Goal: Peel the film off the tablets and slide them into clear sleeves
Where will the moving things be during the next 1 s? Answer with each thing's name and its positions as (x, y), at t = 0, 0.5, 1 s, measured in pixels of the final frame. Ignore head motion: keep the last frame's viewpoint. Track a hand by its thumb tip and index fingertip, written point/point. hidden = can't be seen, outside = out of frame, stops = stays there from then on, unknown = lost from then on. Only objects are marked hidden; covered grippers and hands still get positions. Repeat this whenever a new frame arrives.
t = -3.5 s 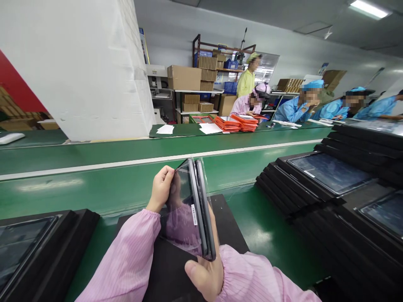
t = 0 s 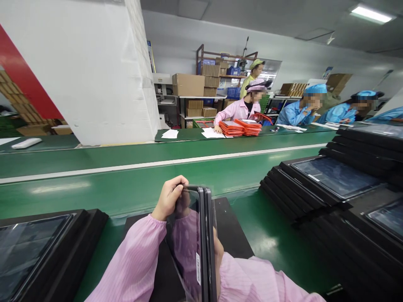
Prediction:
stack of black tablets in clear plastic: (194, 243) (195, 235) (191, 241)
left hand: (184, 183)/(186, 190) (184, 181)/(186, 189) (155, 178)/(168, 187)

